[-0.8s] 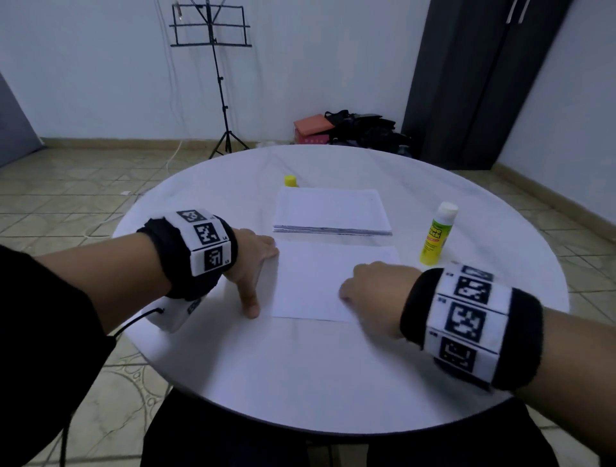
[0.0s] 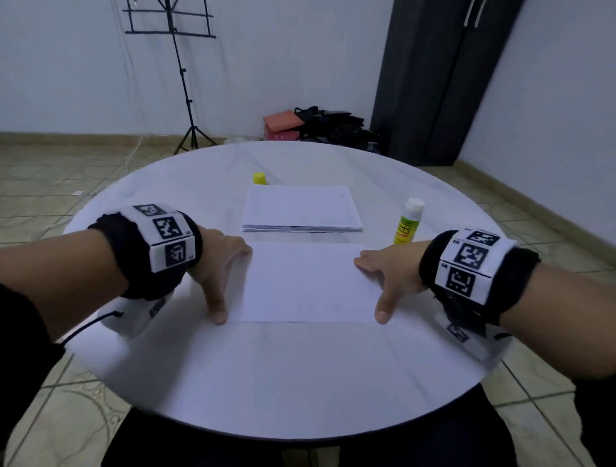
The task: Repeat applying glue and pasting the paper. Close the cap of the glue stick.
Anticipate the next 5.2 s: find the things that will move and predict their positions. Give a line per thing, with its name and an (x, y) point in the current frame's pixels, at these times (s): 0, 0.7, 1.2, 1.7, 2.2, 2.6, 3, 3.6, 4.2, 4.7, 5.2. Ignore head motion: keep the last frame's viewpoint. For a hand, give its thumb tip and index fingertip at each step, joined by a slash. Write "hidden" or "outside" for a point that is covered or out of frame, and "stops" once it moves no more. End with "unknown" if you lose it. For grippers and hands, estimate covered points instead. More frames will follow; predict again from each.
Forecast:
white paper sheet: (308, 282) (308, 282) (299, 284) (298, 281) (285, 222) (301, 200) (300, 205) stops
yellow glue stick: (408, 226) (408, 226) (408, 226) (408, 226) (408, 226) (408, 226) (408, 226) (408, 226) (397, 225) (294, 174) (270, 176)
left hand: (220, 322)/(244, 248) (258, 291)/(251, 230) (258, 286)/(249, 226) (233, 283)/(248, 251) (221, 228)/(229, 198) (255, 200)/(256, 182) (279, 229)/(260, 201) (291, 233)/(271, 195) (411, 225)/(402, 226) (298, 162)/(299, 163) (267, 163)/(273, 166)
right hand: (376, 319)/(366, 266) (382, 315)/(341, 236) (380, 313)/(357, 279) (370, 316)/(368, 294) (335, 239)/(341, 234) (349, 202)/(349, 202) (322, 233)/(344, 222) (335, 254)/(349, 244) (407, 276)/(425, 280) (312, 180)/(303, 193) (285, 178)/(280, 190)

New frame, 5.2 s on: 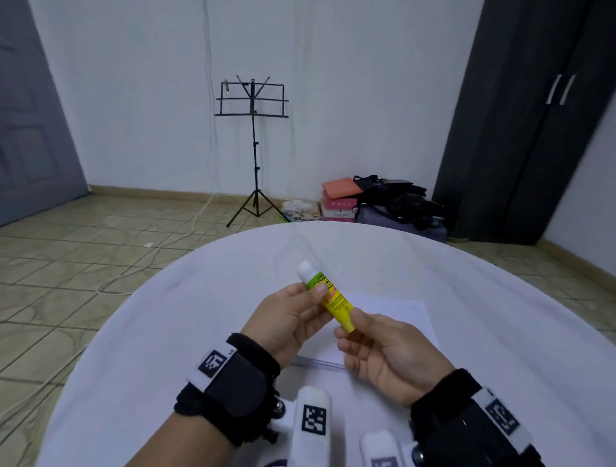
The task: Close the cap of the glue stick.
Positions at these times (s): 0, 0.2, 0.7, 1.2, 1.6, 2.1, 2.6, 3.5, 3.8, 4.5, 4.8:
yellow glue stick: (327, 296) (334, 299) (330, 295) (334, 297) (333, 294) (331, 294) (326, 293) (309, 319) (313, 322) (369, 346) (380, 369)
yellow glue stick cap: (314, 277) (314, 277) (314, 277) (314, 277) (314, 277) (314, 277) (314, 277) (314, 277) (327, 281) (381, 298) (388, 338)
left hand: (327, 287)/(333, 283) (330, 287)/(336, 285) (323, 281)/(333, 281) (324, 281)/(335, 280) (323, 280)/(333, 277) (320, 280)/(329, 278) (317, 280)/(326, 279) (305, 306)/(307, 307) (310, 310)/(309, 308) (379, 357)/(382, 332) (385, 384)/(397, 364)
right hand: (348, 310)/(339, 320) (340, 331)/(357, 316) (347, 315)/(341, 321) (346, 320)/(349, 313) (348, 315)/(349, 311) (347, 322)/(353, 306) (349, 310)/(348, 310) (307, 269)/(302, 259) (309, 272)/(311, 267) (382, 313)/(375, 282) (389, 343)/(368, 314)

